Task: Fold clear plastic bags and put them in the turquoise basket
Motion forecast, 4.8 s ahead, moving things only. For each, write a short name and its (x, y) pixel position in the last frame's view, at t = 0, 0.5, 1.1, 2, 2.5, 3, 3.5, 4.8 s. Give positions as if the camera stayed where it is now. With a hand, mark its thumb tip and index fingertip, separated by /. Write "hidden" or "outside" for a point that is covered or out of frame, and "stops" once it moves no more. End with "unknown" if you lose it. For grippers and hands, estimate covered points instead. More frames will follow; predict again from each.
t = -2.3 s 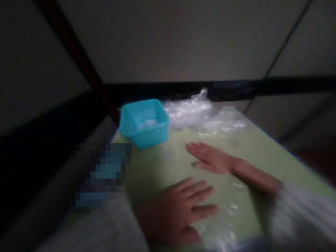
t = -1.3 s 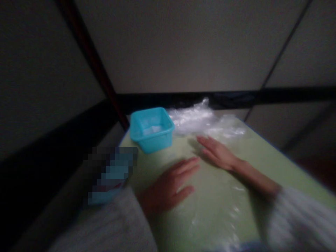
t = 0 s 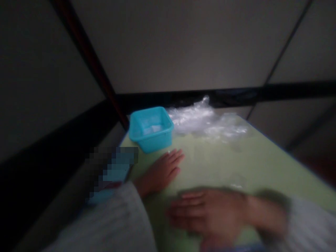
clear plastic bag: (205, 188) (204, 191) (204, 190) (201, 192) (199, 190) (198, 188) (197, 188) (197, 185)
left hand: (178, 170)/(185, 159) (174, 160)/(180, 149) (177, 162)/(182, 152) (189, 172)/(198, 158) (217, 246)/(229, 206) outside/(234, 235) outside/(231, 210) outside/(233, 222)
right hand: (199, 250)/(171, 224) (192, 199)/(175, 173) (192, 231)/(169, 198) (203, 160)/(190, 150) (198, 167)/(187, 155) (199, 164)/(187, 152) (203, 169)/(192, 156) (209, 160)/(198, 149)

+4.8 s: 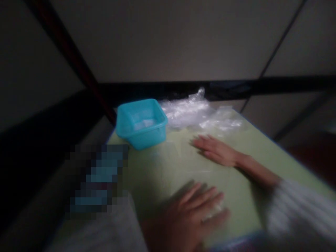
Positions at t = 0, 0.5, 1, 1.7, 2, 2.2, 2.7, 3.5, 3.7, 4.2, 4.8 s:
clear plastic bag: (193, 181) (196, 180) (203, 179) (204, 181) (206, 184) (208, 188) (209, 189) (208, 188) stops
left hand: outside/(231, 217) outside/(231, 221) (219, 239)/(226, 214) (192, 186)/(194, 165) (203, 226)/(211, 189) (203, 248)/(217, 205) (193, 201)/(199, 175) (187, 191)/(195, 171) (186, 182)/(192, 167) (181, 173)/(186, 163) (181, 173)/(185, 163)
right hand: (204, 155)/(194, 144) (201, 162)/(188, 151) (214, 149)/(203, 143) (215, 153)/(204, 149) (214, 154)/(204, 148) (211, 159)/(199, 149) (207, 161)/(197, 145) (208, 151)/(200, 141) (216, 140)/(206, 142) (208, 168)/(195, 149) (205, 184)/(190, 156)

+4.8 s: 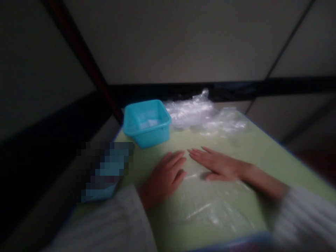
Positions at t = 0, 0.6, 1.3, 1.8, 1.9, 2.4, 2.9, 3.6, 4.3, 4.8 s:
clear plastic bag: (208, 186) (208, 186) (206, 183) (205, 183) (206, 183) (205, 182) (204, 175) (202, 178) (204, 176) (203, 179)
left hand: (184, 171)/(188, 161) (189, 183)/(191, 161) (185, 178)/(188, 157) (186, 190)/(182, 194) (188, 202)/(184, 200) (186, 239)/(186, 208) (181, 209)/(192, 193) (204, 236)/(216, 196) (202, 219)/(209, 186) (195, 197)/(200, 185)
right hand: (206, 182)/(192, 155) (208, 174)/(197, 148) (217, 187)/(210, 182) (240, 221)/(241, 232) (241, 220)/(240, 231) (243, 209)/(241, 221) (216, 161)/(210, 156) (212, 176)/(213, 178) (215, 151)/(213, 154) (212, 149)/(207, 148)

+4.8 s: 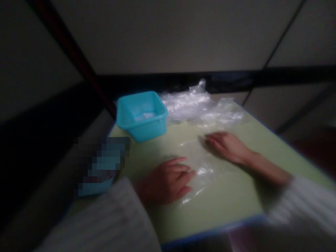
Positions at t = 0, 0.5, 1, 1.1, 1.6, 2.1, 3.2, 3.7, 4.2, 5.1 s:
clear plastic bag: (201, 169) (202, 182) (201, 186) (197, 184) (195, 184) (197, 182) (197, 181) (203, 185) (203, 185) (201, 179)
left hand: (193, 187)/(198, 176) (215, 243)/(220, 223) (181, 163)/(187, 150) (178, 158)/(184, 147) (183, 176)/(189, 153) (195, 194)/(203, 167) (180, 172)/(192, 166) (182, 154)/(192, 152) (177, 146)/(187, 152) (174, 151)/(186, 157)
right hand: (209, 141)/(204, 140) (200, 162)/(188, 150) (210, 146)/(199, 142) (211, 145)/(200, 141) (204, 158)/(194, 140) (203, 155)/(194, 138) (213, 149)/(201, 144) (213, 139)/(201, 137) (204, 150)/(196, 151) (228, 215)/(233, 220)

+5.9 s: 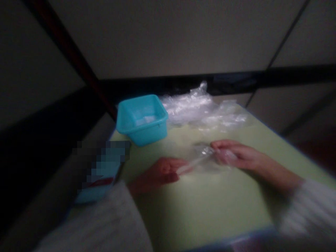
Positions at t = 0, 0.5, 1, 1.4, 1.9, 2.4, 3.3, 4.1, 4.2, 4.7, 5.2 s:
clear plastic bag: (201, 160) (197, 154) (194, 153) (193, 154) (193, 153) (192, 154) stops
left hand: (186, 178)/(191, 168) (184, 162)/(186, 166) (177, 157)/(177, 153) (176, 160)/(171, 145) (172, 156)/(169, 143) (190, 187)/(194, 162) stops
right hand: (218, 154)/(217, 152) (221, 148)/(208, 140) (208, 152)/(210, 131) (210, 148)/(213, 130) (212, 146)/(215, 130) (206, 162)/(195, 145) (216, 140)/(213, 133) (211, 149)/(202, 140) (208, 159)/(197, 145) (208, 151)/(199, 139) (208, 153)/(200, 138)

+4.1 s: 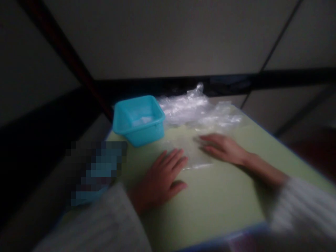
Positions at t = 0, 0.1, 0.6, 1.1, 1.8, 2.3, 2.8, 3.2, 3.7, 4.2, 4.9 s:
left hand: (185, 186)/(189, 162) (185, 187)/(190, 163) (184, 186)/(189, 163) (185, 188)/(190, 162) (186, 191)/(190, 162) (179, 193)/(183, 159) (179, 194)/(184, 160) (180, 194)/(187, 162) (167, 175)/(167, 153) (171, 177)/(164, 148) (174, 181)/(171, 151)
right hand: (207, 150)/(199, 141) (204, 160)/(193, 146) (204, 152)/(195, 140) (204, 154)/(196, 139) (204, 160)/(194, 143) (207, 148)/(200, 137) (207, 148)/(200, 137) (207, 148)/(199, 137) (206, 151)/(197, 139) (198, 170)/(185, 154) (195, 184)/(182, 161)

